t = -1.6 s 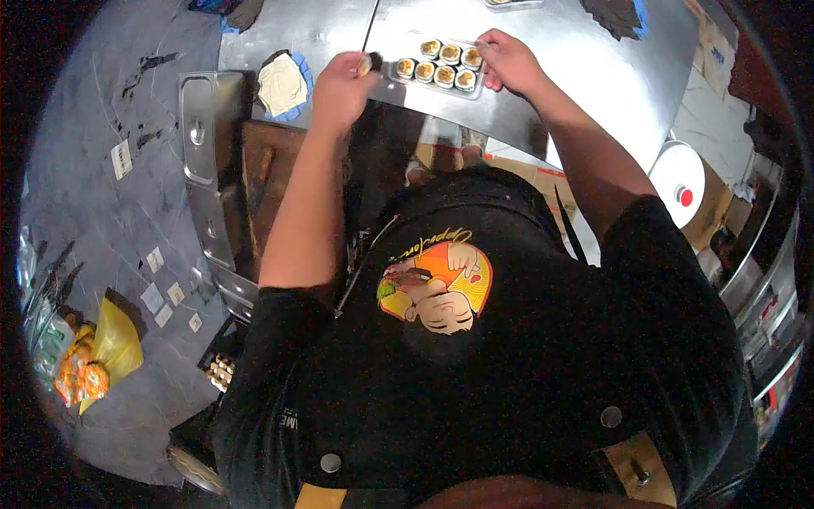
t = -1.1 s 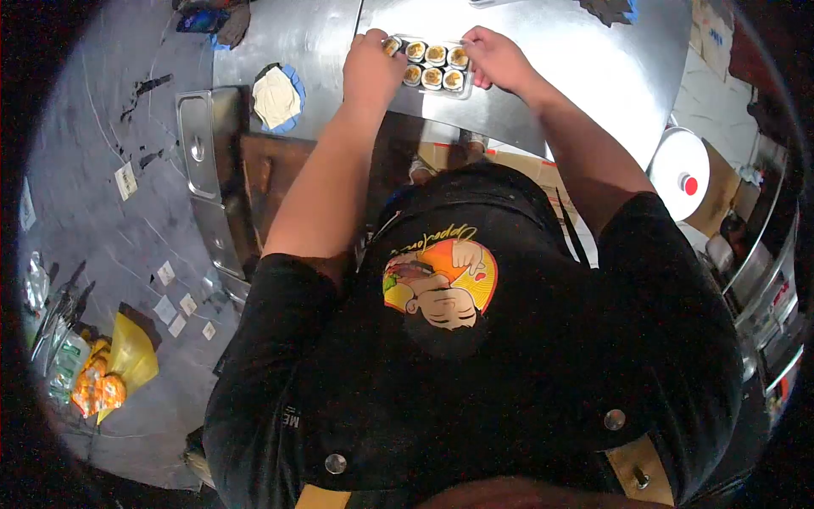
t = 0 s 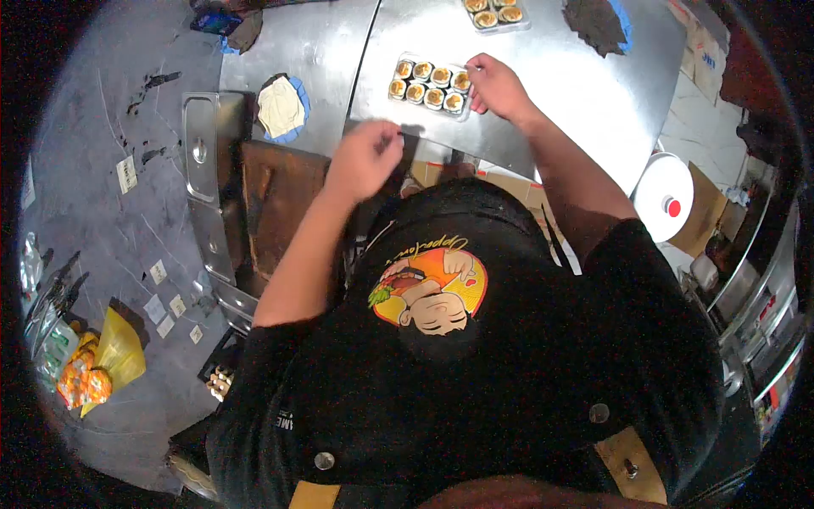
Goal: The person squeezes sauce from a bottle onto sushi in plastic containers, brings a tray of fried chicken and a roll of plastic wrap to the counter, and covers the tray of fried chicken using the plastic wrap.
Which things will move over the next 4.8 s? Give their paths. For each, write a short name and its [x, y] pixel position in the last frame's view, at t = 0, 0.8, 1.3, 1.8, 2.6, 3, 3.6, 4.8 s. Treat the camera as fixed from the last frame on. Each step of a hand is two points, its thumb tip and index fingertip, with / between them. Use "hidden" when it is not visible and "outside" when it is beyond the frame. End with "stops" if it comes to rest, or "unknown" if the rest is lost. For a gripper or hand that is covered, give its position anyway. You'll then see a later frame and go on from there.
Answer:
clear plastic sushi container: [430, 87] [424, 51] stops
squeeze bottle of pale yellow sauce: hidden outside outside outside outside [437, 13] outside outside
left hand: [399, 140]/[395, 129] [375, 278]/[386, 225] [270, 197]/[275, 190] outside [174, 6]/outside outside [354, 20]/[361, 23] [376, 15]/[384, 20]
right hand: [467, 66]/[466, 69] [476, 214]/[453, 166] [483, 169]/[478, 114] [510, 175]/[531, 161] [250, 50]/outside [346, 6]/outside outside outside

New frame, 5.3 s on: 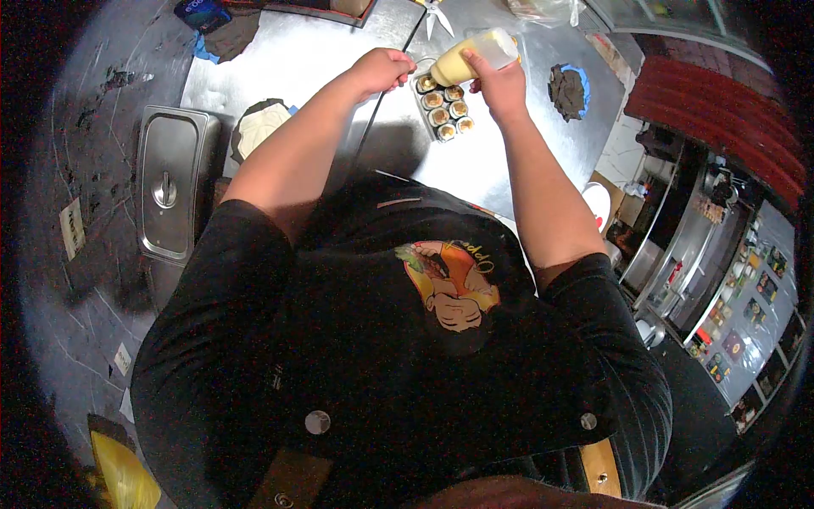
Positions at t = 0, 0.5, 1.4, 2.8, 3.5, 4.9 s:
squeeze bottle of pale yellow sauce: [472, 59] [475, 57] [493, 54] [476, 72] [477, 73] [503, 67]
left hand: [413, 63]/[416, 69] [415, 63]/[418, 69] [438, 63]/[434, 69] [420, 75]/[416, 83] [421, 77]/[418, 83] [446, 72]/[438, 78]
right hand: [465, 50]/[473, 51] [469, 48]/[477, 52] [486, 45]/[493, 49] [470, 66]/[478, 68] [470, 67]/[482, 62] [496, 58]/[502, 58]

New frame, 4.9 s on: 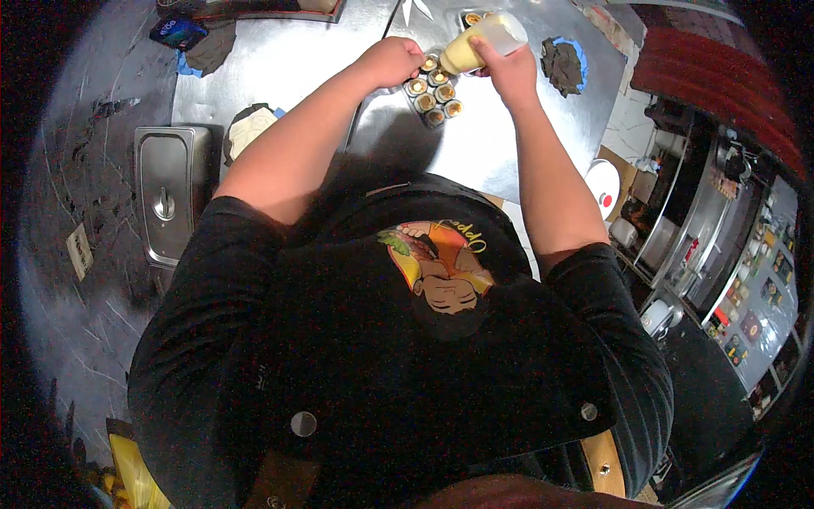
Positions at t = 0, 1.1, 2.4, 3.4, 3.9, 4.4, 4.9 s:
squeeze bottle of pale yellow sauce: [482, 45] [467, 72] [464, 71] [487, 64] [487, 63] [493, 71] [475, 91]
left hand: [425, 57]/[418, 63] [408, 82]/[404, 89] unknown
right hand: [473, 36]/[482, 35] [459, 65]/[469, 61] [455, 65]/[465, 62] [479, 56]/[486, 58] [478, 55]/[486, 55] [485, 64]/[490, 66] [467, 87]/[478, 79]

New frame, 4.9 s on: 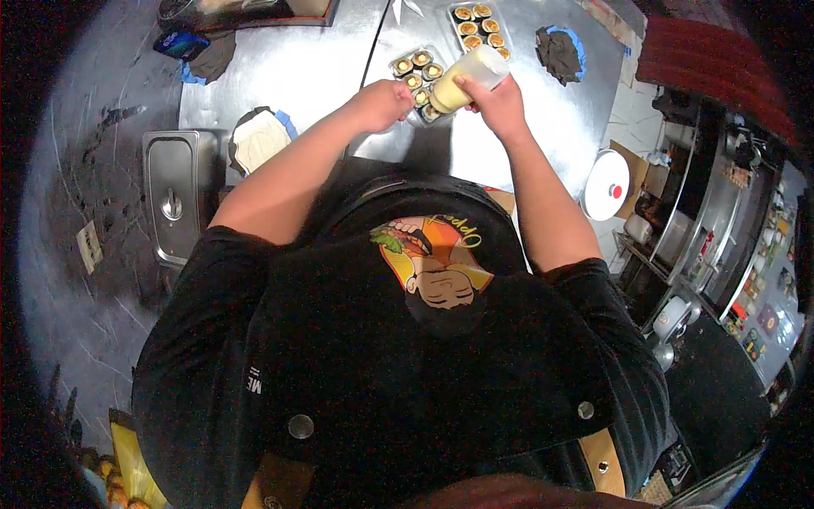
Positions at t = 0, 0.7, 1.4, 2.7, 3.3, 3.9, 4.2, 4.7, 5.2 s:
squeeze bottle of pale yellow sauce: [467, 80] [466, 79] [484, 72] [490, 72] [528, 46] [516, 35] [514, 35] [515, 37] [507, 32]
left hand: [414, 100]/[406, 106] [414, 99]/[405, 106] [430, 89]/[420, 97] [437, 88]/[427, 94] [467, 54]/[458, 60] [469, 46]/[459, 54] [469, 47]/[459, 54] [471, 52]/[462, 59] [467, 35]/[454, 39]
right hand: [457, 77]/[469, 69] [458, 75]/[470, 72] [475, 67]/[484, 63] [480, 68]/[491, 61] [522, 40]/[527, 37] [521, 28]/[523, 18] [517, 30]/[520, 19] [518, 28]/[520, 19] [517, 11]/outside

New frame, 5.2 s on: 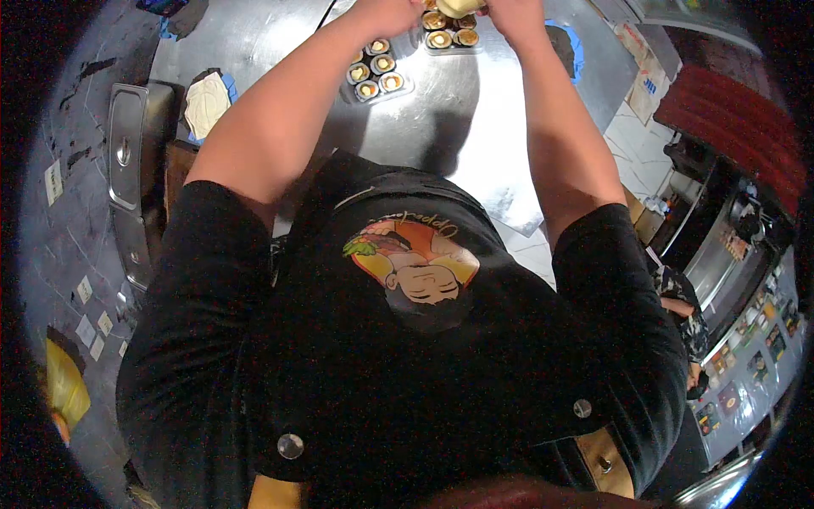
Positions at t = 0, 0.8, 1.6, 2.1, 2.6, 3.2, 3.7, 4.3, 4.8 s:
squeeze bottle of pale yellow sauce: [460, 4] [455, 2] outside outside outside outside outside outside outside
left hand: [418, 7]/[407, 11] [414, 9]/[403, 15] outside outside outside outside outside outside outside

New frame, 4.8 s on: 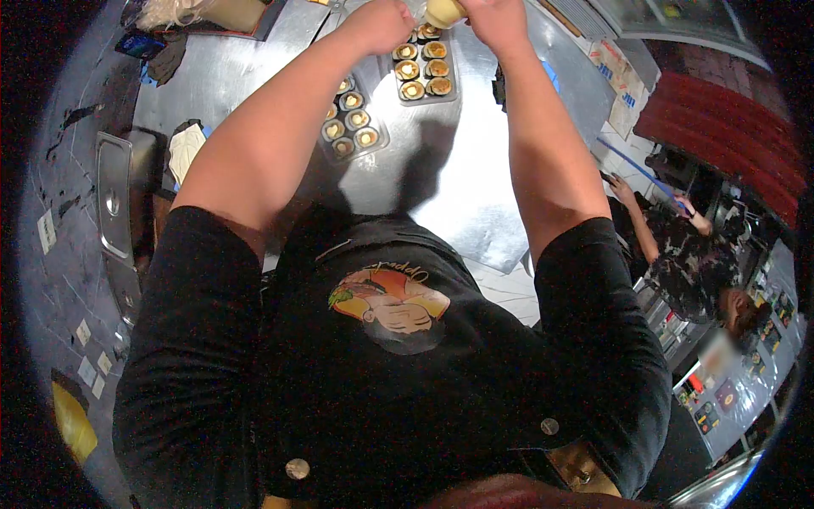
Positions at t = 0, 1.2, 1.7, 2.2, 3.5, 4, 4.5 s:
squeeze bottle of pale yellow sauce: [446, 9] [465, 25] [474, 32] [473, 38] [484, 51] [508, 86] [486, 134]
left hand: [409, 21]/[399, 26] [417, 38]/[403, 41] [419, 43]/[407, 48] [422, 50]/[409, 52] [422, 68]/[409, 73] [431, 107]/[430, 112] [413, 140]/[417, 142]
right hand: outside [469, 7]/outside [476, 19]/[489, 7] [474, 26]/[488, 11] [476, 44]/[489, 36] [523, 73]/[509, 68] [524, 129]/[487, 116]

